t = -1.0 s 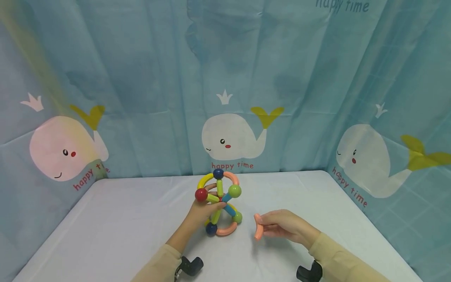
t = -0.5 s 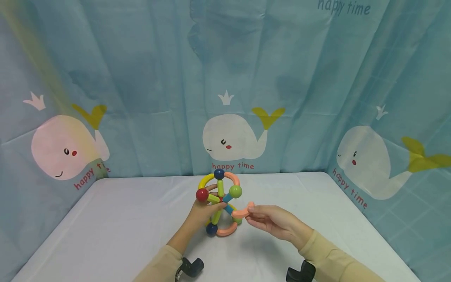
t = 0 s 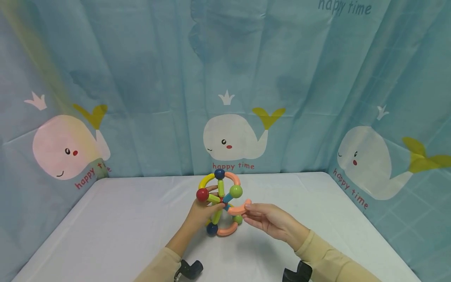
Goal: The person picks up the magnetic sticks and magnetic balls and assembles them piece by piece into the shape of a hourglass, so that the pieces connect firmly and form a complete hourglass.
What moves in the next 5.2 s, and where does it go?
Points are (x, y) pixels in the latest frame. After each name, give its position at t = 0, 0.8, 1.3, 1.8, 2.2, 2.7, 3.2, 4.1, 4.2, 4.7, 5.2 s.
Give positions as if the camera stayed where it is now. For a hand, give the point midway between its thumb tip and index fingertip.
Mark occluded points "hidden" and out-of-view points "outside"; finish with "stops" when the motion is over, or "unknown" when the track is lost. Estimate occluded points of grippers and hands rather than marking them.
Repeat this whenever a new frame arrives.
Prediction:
curved pink magnetic stick: (241, 210) (248, 211) (251, 213) (252, 213) (251, 215) (249, 212) (248, 210) (236, 198) (235, 198) (234, 197) (232, 196)
right hand: (240, 208) (247, 209) (249, 210) (249, 210) (247, 212) (249, 210) (246, 207) (236, 195) (235, 194) (232, 192) (231, 192)

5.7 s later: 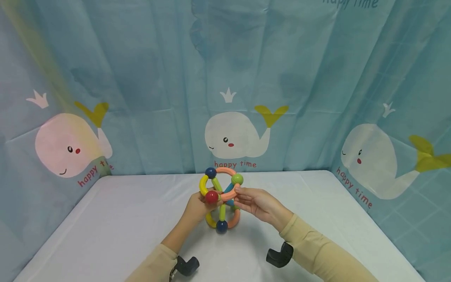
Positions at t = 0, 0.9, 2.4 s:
left hand: (217, 197) (217, 195) (200, 179)
right hand: (230, 192) (231, 190) (238, 180)

